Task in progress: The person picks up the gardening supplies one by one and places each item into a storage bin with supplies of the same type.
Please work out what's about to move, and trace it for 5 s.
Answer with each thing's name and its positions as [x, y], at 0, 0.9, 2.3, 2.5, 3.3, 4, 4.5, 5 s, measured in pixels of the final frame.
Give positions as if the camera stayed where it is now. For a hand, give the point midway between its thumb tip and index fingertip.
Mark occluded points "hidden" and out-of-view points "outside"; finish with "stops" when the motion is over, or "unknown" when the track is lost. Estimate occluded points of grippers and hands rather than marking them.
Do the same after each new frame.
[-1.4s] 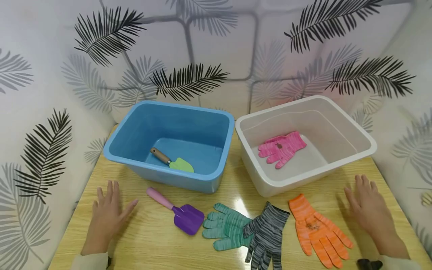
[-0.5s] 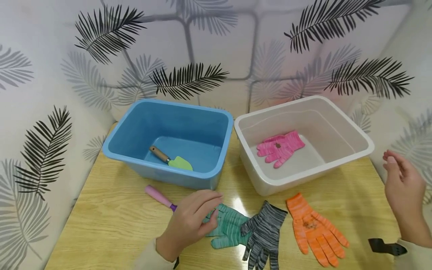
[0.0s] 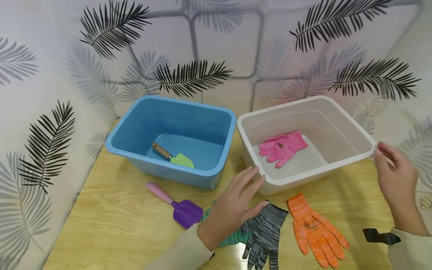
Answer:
white plastic bin: [306, 143] [307, 144] [317, 144] stops
left hand: [263, 187] [274, 182] [267, 169] [267, 169] [213, 149] [113, 139] [122, 137] [126, 140]
right hand: [366, 145] [362, 143] [372, 157] [372, 157] [332, 146] [232, 169] [210, 173] [216, 169]

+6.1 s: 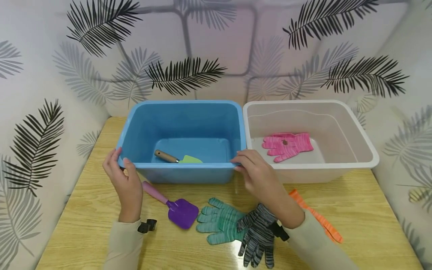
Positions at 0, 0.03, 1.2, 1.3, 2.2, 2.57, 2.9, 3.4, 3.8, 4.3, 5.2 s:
purple trowel with pink handle: [173, 206] [173, 206] [173, 206] [173, 206] [173, 206] [171, 207] [172, 210] [172, 210] [191, 211] [210, 211] [229, 190]
left hand: [133, 152] [133, 152] [118, 137] [117, 130] [138, 121] stops
right hand: [234, 162] [234, 162] [235, 182] [230, 187] [190, 203] [188, 201] [192, 203] [195, 202] [213, 199] [234, 199] [259, 174]

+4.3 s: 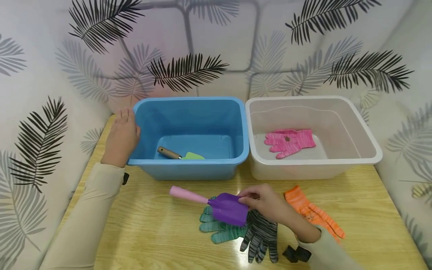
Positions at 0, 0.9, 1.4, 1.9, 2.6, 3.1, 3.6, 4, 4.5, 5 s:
purple trowel with pink handle: [215, 205] [234, 181] [223, 136] [194, 133] [179, 135] [183, 137] [186, 138] [188, 140] [188, 142] [189, 143]
right hand: [237, 195] [262, 170] [248, 130] [212, 123] [191, 120] [197, 121] [201, 122] [201, 124] [203, 129] [204, 133]

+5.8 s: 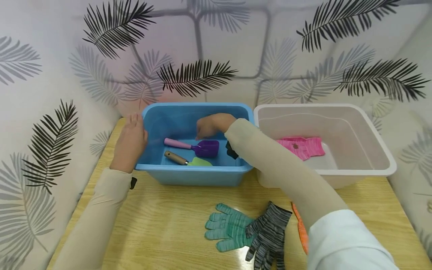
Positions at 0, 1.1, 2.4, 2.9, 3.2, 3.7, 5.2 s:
green knit glove: [229, 227] [229, 227] [229, 227] [229, 227] [229, 227] [229, 227] [233, 235]
left hand: [149, 122] [150, 123] [152, 123] [174, 126] [227, 178] [252, 202] [246, 217]
right hand: [203, 140] [348, 100] [365, 119] stops

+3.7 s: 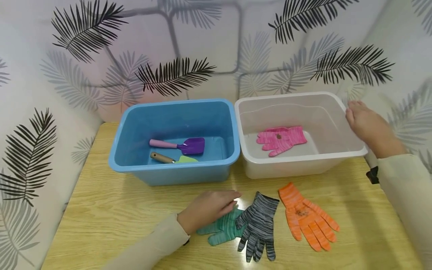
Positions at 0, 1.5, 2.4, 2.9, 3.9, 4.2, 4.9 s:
green knit glove: [223, 227] [223, 229] [228, 202] [241, 185] [278, 123] [280, 110] [287, 116]
left hand: [239, 194] [234, 209] [226, 185] [232, 165] [268, 109] [272, 98] [281, 105]

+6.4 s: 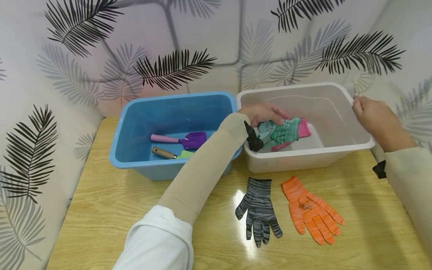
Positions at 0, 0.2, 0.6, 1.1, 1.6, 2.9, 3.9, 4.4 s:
green knit glove: [281, 131] [276, 143] stops
left hand: [281, 123] [280, 121] [279, 117] [281, 111] [288, 100] [251, 180] [248, 188] [253, 191]

